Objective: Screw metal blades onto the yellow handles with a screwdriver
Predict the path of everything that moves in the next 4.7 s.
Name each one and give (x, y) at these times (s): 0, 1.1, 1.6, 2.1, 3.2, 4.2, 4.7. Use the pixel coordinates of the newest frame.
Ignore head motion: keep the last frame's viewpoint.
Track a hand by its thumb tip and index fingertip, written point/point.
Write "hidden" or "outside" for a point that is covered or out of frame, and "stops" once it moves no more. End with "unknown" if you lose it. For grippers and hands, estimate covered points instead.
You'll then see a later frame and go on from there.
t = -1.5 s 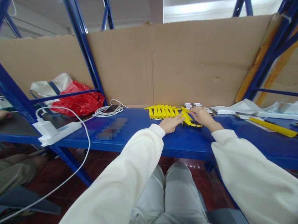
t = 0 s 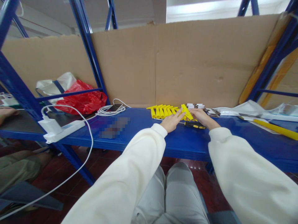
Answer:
yellow T-shaped scraper handle: (186, 113) (185, 104) (147, 108) (149, 108) (143, 109) stops
yellow T-shaped scraper handle: (272, 127) (272, 127) (272, 127) (272, 127) (272, 127) (270, 128) (256, 109)
black and white card blade sleeve: (246, 118) (246, 118) (246, 118) (246, 118) (246, 118) (249, 119) (241, 98)
left hand: (172, 121)/(184, 113) (172, 118)/(182, 111) (150, 114)/(152, 110) (151, 114)/(153, 111) (147, 109)/(145, 103) (152, 113)/(153, 107) (152, 113)/(154, 107)
right hand: (181, 108)/(186, 112) (197, 100)/(201, 104) (191, 106)/(197, 107) (191, 107)/(195, 108) (189, 107)/(195, 108) (257, 117)/(264, 122) unknown

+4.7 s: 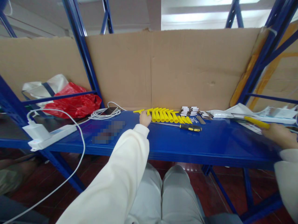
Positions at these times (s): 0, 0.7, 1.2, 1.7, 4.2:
yellow T-shaped scraper handle: (245, 111) (221, 80) (169, 111) (168, 117) (160, 116)
black and white card blade sleeve: (232, 101) (216, 63) (161, 105) (168, 111) (203, 112)
left hand: (148, 116)/(149, 110) (162, 106)/(158, 98) (162, 106)/(164, 107) (165, 108)/(165, 111) (163, 111)/(157, 104)

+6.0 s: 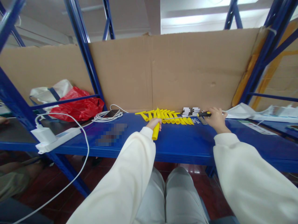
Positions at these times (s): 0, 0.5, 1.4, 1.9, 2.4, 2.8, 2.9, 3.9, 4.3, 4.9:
right hand: (202, 115)/(201, 114) (203, 115)/(202, 113) (201, 116)/(203, 116) (201, 117)/(203, 116) (201, 116)/(204, 114) (201, 118)/(202, 115) (201, 118)/(201, 115) (198, 122)/(198, 119) (199, 121)/(201, 116) (199, 120)/(199, 116)

